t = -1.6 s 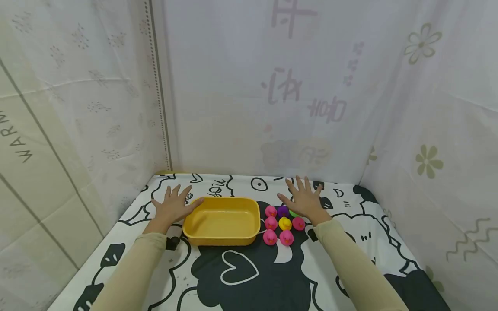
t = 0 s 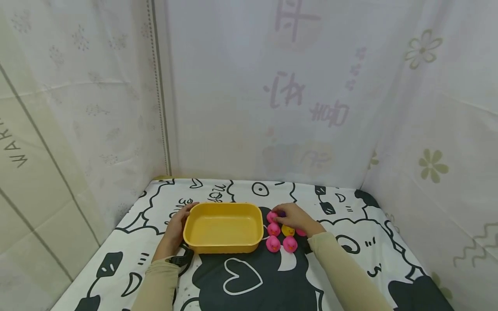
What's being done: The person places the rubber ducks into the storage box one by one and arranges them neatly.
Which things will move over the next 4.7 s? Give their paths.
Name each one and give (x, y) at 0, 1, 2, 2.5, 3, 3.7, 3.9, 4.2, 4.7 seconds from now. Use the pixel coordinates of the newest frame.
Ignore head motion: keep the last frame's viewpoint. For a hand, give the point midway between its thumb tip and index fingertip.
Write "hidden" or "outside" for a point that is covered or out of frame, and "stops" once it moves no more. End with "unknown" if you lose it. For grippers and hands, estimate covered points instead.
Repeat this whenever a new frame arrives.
pink rubber duck: (272, 217) (268, 201) (216, 213) (207, 221) stops
right hand: (267, 217) (262, 200) (209, 210) (199, 219) (196, 221) (199, 209) (205, 205) (215, 201) (240, 195)

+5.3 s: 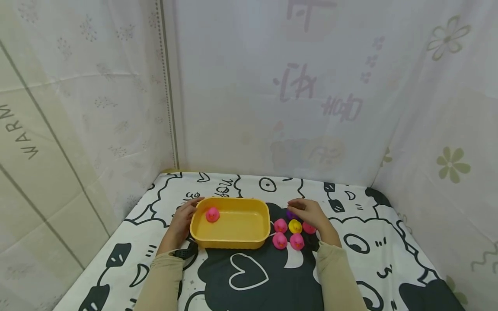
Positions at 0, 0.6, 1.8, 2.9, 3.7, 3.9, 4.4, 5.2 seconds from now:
purple rubber duck: (290, 214) (292, 213) (291, 213) (285, 206) (255, 200) (244, 202) (231, 213) (228, 217)
right hand: (282, 206) (286, 213) (285, 213) (279, 206) (249, 199) (238, 200) (224, 210) (219, 215)

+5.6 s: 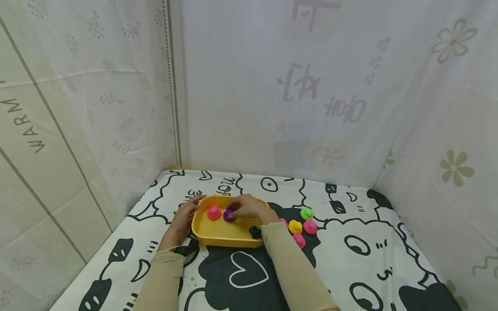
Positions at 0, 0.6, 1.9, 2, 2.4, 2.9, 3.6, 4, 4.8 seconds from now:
right hand: (221, 214) (221, 213) (236, 209) (241, 208) (257, 207) (280, 206) (301, 208) (302, 210) (302, 212)

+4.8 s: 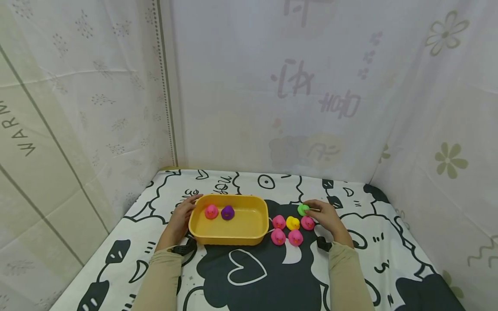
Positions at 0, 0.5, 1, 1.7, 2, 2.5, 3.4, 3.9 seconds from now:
green rubber duck: (303, 210) (303, 209) (303, 209) (301, 208) (300, 205) (288, 202) (263, 197) (247, 205)
right hand: (299, 209) (299, 209) (299, 208) (298, 206) (296, 204) (284, 201) (257, 196) (241, 201)

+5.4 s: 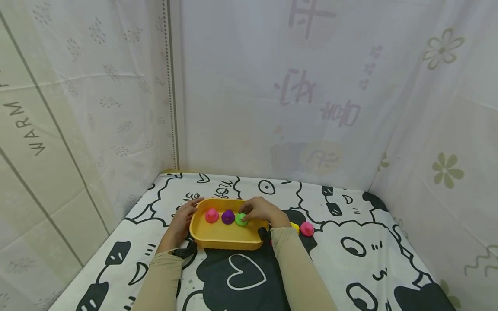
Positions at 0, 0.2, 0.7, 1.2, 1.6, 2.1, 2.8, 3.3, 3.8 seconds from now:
right hand: (234, 218) (235, 219) (235, 217) (235, 216) (235, 215) (241, 212) (262, 214) (282, 212) (303, 217)

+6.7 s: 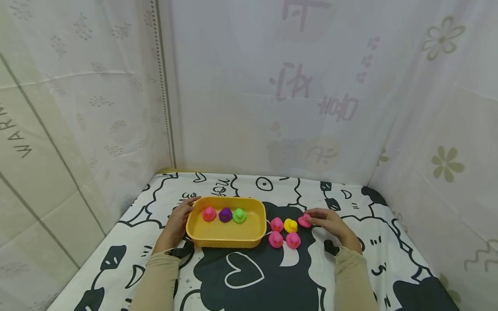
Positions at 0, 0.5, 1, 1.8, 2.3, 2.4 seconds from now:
pink rubber duck: (305, 221) (304, 220) (301, 217) (297, 216) (285, 211) (280, 210)
right hand: (301, 217) (300, 216) (297, 214) (294, 214) (281, 209) (277, 208)

